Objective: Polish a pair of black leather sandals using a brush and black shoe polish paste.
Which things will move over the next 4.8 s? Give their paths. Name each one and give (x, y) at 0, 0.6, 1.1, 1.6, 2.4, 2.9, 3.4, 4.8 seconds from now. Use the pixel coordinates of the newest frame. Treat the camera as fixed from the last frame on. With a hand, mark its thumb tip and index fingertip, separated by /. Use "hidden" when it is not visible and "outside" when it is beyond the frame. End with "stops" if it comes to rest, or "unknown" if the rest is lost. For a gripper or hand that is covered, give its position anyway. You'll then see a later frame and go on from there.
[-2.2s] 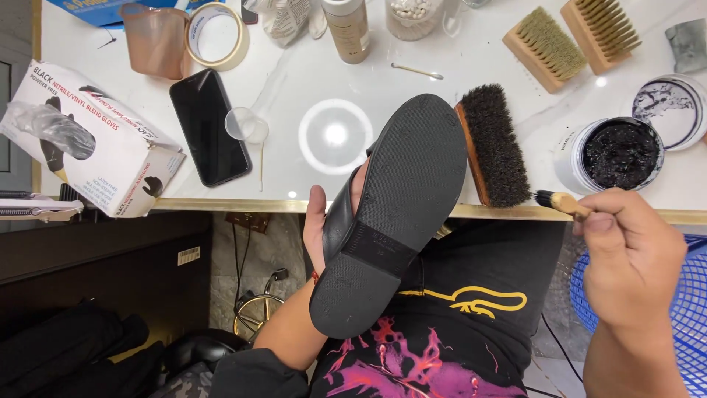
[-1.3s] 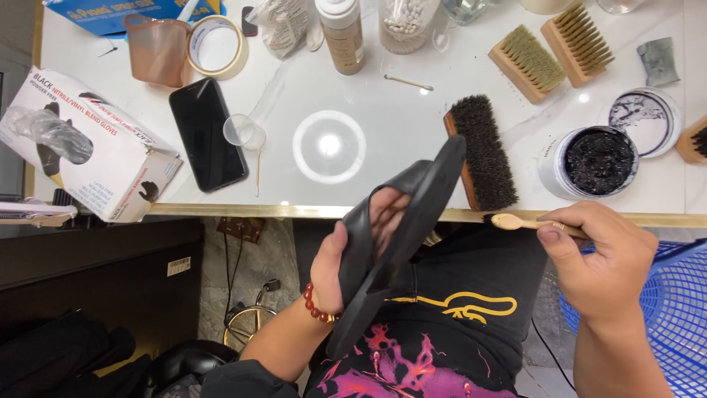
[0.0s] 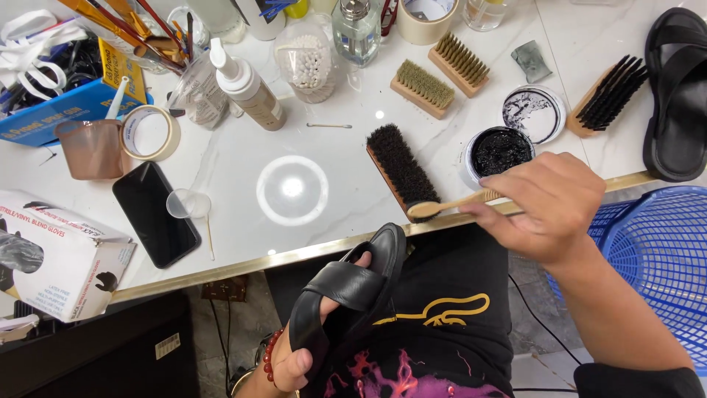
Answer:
black leather sandal: (345, 307) (321, 284) hidden hidden (335, 297) (338, 299) (341, 301) (341, 292)
wooden toothbrush: (464, 201) (546, 161) (535, 156) (535, 160) (493, 249) (433, 282) (420, 298) (417, 276)
left hand: (306, 354)/(356, 282) (301, 326)/(317, 267) unknown
right hand: (457, 227)/(486, 203) (557, 167)/(568, 165) (542, 161)/(554, 154) (544, 164)/(553, 160) (497, 239)/(512, 214) (446, 261)/(464, 233) (440, 274)/(452, 247) (435, 258)/(444, 240)

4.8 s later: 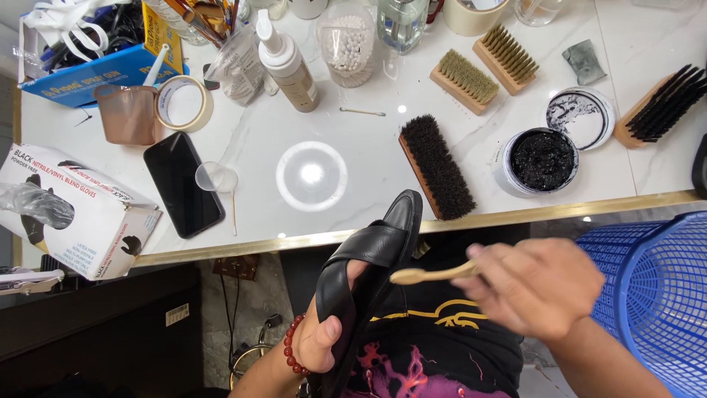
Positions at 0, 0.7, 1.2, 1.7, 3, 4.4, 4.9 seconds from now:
black leather sandal: (365, 282) (368, 279) (371, 262) (368, 256) (374, 181) (409, 159) (409, 182)
wooden toothbrush: (444, 274) (433, 285) (421, 308) (409, 334) (407, 265) (474, 234) (483, 256)
left hand: (334, 323)/(373, 253) (340, 302)/(380, 235) (331, 285)/(373, 218) (328, 272)/(373, 206) (324, 175)/(379, 110) (365, 146)/(411, 77) (364, 176)/(404, 95)
right hand: (464, 257)/(477, 240) (447, 268)/(460, 253) (429, 320)/(430, 294) (420, 328)/(422, 303) (431, 250)/(441, 219) (495, 230)/(511, 202) (499, 263)/(515, 227)

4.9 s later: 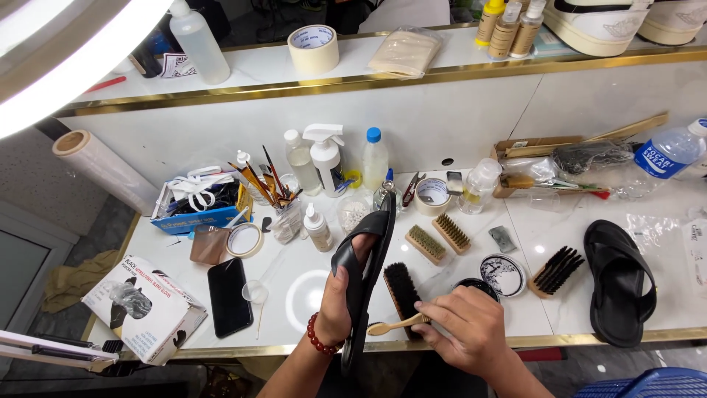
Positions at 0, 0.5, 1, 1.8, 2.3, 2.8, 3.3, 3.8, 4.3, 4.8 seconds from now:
black leather sandal: (366, 276) (377, 280) (402, 257) (402, 250) (399, 265) (386, 272) (376, 270) (375, 269) (366, 266) (364, 271)
wooden toothbrush: (403, 323) (404, 333) (425, 308) (420, 313) (401, 348) (412, 316) (399, 342) (380, 366) (405, 327) (379, 373)
left hand: (341, 268)/(367, 233) (352, 270)/(382, 234) (385, 247)/(415, 219) (384, 242)/(415, 216) (374, 253)/(408, 231) (360, 259)/(393, 238) (352, 257)/(384, 236) (351, 259)/(381, 237) (347, 253)/(374, 230) (340, 262)/(366, 236)
right hand: (413, 329)/(419, 306) (411, 334)/(421, 316) (432, 312)/(443, 296) (424, 316)/(436, 298) (420, 332)/(431, 314) (419, 320)/(428, 304) (407, 351)/(411, 328) (400, 357)/(404, 332) (416, 331)/(419, 313) (396, 360)/(400, 339)

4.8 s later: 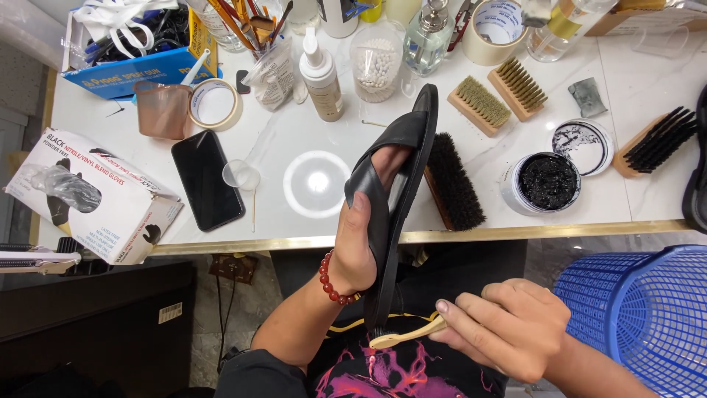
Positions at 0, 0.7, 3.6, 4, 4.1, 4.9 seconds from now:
black leather sandal: (395, 201) (391, 229) hidden (360, 278) (360, 276) (367, 272)
wooden toothbrush: (419, 333) (441, 269) (473, 217) (472, 209) (472, 226) (479, 217)
left hand: (359, 192)/(395, 143) (356, 239)/(396, 177) unknown
right hand: (438, 313)/(448, 292) (470, 251)/(484, 233) (480, 225)/(500, 206) (478, 225)/(491, 209) (479, 230)/(495, 213) (482, 241)/(501, 225)

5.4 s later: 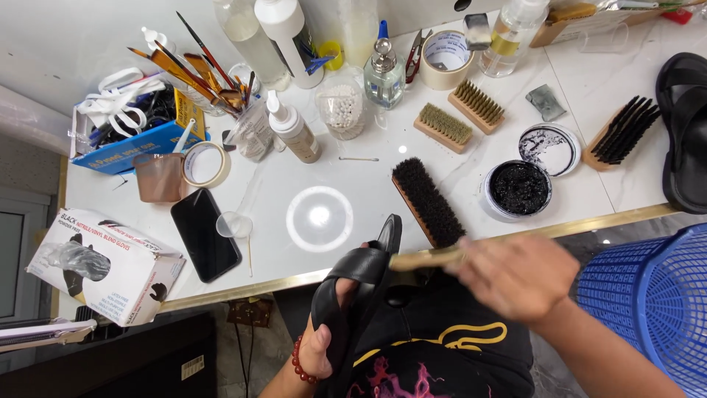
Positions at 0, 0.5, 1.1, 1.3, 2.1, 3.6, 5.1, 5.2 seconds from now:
black leather sandal: (353, 303) (354, 290) (355, 284) (357, 280) (353, 265) (349, 243) (351, 290) (353, 289)
wooden toothbrush: (435, 259) (403, 308) (401, 322) (408, 297) (409, 312) (395, 343) (425, 257) (437, 213)
left hand: (323, 329)/(362, 269) (325, 299)/(357, 248) (325, 274)/(359, 230) (325, 271)/(358, 227) (320, 263)/(351, 215) (310, 236)/(336, 195) (317, 315)/(351, 255) (318, 321)/(349, 260)
right hand: (445, 271)/(458, 255) (424, 293)/(432, 274) (422, 300)/(426, 282) (424, 289)/(432, 270) (421, 317)/(426, 295) (419, 314)/(420, 296) (445, 243)/(452, 228) (451, 217)/(462, 202)

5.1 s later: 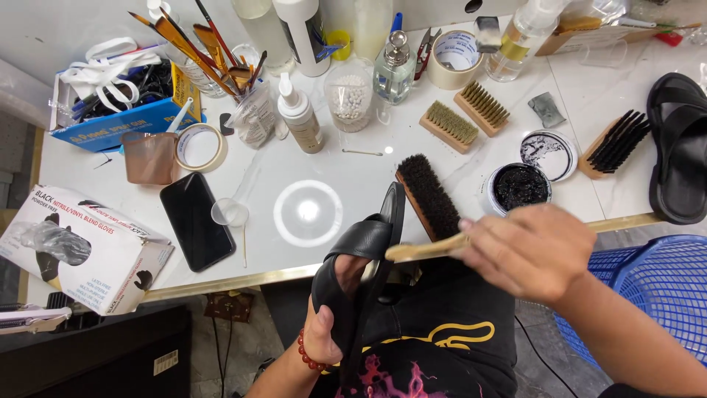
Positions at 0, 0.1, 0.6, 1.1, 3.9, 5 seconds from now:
black leather sandal: (357, 282) (358, 281) (349, 298) (364, 277) (343, 302) (333, 316)
wooden toothbrush: (435, 249) (448, 206) (464, 200) (441, 292) (561, 199) (491, 273)
left hand: (323, 307)/(355, 247) (323, 312)/(353, 252) (331, 359)/(363, 277) (402, 364)/(392, 278) outside/(387, 345) (299, 396)/(333, 328)
right hand: (455, 236)/(464, 221) (462, 210)/(475, 195) (474, 221)/(467, 209) (415, 279)/(412, 248) (575, 218)/(571, 210) (493, 279)/(485, 261)

